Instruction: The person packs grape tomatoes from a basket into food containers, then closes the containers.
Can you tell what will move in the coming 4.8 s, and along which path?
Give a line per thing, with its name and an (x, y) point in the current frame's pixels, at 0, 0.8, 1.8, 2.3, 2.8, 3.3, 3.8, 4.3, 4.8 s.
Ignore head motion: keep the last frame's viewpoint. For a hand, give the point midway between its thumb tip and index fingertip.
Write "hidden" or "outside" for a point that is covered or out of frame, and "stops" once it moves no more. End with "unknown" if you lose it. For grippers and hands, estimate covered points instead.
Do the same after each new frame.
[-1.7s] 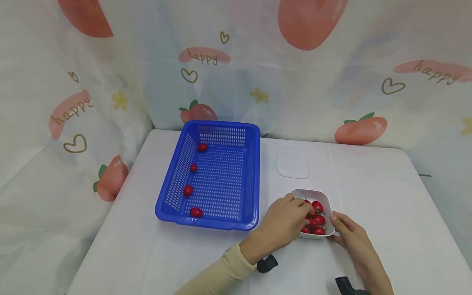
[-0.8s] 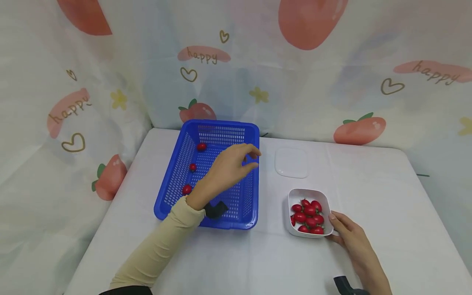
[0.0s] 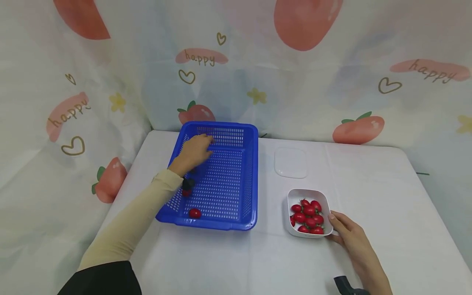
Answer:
red grape tomato: hidden hidden (207, 147) (218, 147) (229, 156) (248, 168) (274, 181) (298, 200) (304, 205)
left hand: (221, 147) (212, 149) (217, 143) (228, 148) (242, 157) (260, 169) (286, 182) (309, 200) (315, 204)

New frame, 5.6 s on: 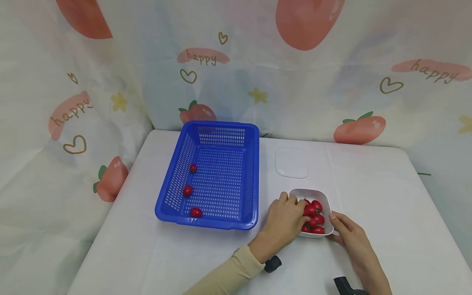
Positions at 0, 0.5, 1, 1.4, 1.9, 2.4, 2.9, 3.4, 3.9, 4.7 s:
red grape tomato: (195, 212) (195, 212) (195, 212) (195, 212) (195, 212) (195, 212) (195, 212) (195, 212) (197, 213) (207, 213)
left hand: (314, 212) (313, 213) (309, 210) (306, 211) (287, 218) (254, 208) (227, 208) (212, 208) (208, 212) (216, 212)

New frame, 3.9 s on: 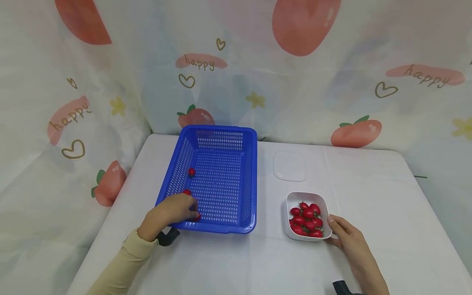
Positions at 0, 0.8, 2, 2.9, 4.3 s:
red grape tomato: (195, 216) (205, 216) (228, 196) (266, 196) (298, 204)
left hand: (206, 215) (214, 216) (236, 198) (275, 197) (306, 205)

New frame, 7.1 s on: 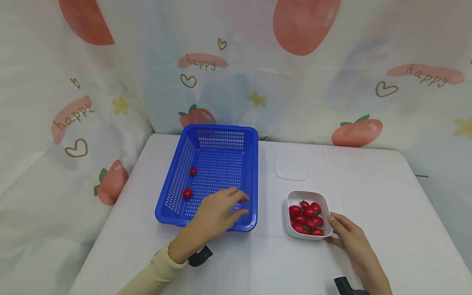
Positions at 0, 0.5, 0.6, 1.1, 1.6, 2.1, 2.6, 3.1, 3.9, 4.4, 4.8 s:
red grape tomato: (187, 193) (187, 193) (187, 193) (187, 193) (187, 193) (188, 194) (186, 201) (185, 212) (183, 213) (187, 210) (191, 204)
left hand: (257, 207) (232, 200) (229, 199) (211, 191) (201, 194) (198, 198) (197, 203) (195, 212) (194, 212) (198, 208) (200, 202)

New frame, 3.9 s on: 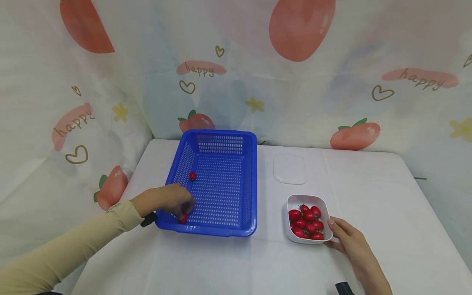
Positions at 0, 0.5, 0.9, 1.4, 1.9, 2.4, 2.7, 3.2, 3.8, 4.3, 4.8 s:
red grape tomato: (183, 218) (187, 214) (190, 208) (192, 200) (201, 191) (222, 196) (238, 198) (269, 206) (298, 213) (302, 219) (305, 222)
left hand: (194, 217) (198, 213) (199, 207) (198, 200) (206, 190) (227, 195) (243, 197) (273, 204) (303, 212) (313, 219) (312, 221)

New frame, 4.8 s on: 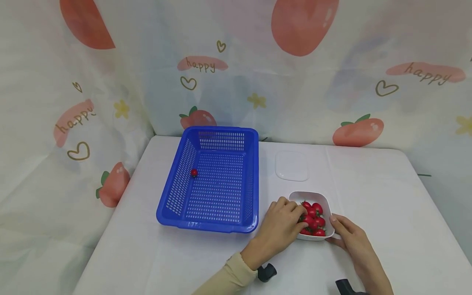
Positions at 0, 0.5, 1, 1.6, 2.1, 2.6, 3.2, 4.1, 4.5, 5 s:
small red grape tomato: (194, 173) (194, 173) (194, 173) (194, 173) (194, 173) hidden hidden hidden (210, 162) (221, 162)
left hand: (313, 218) (311, 216) (309, 210) (285, 188) (243, 166) (216, 166) (212, 170) (212, 166) (221, 166) (236, 166)

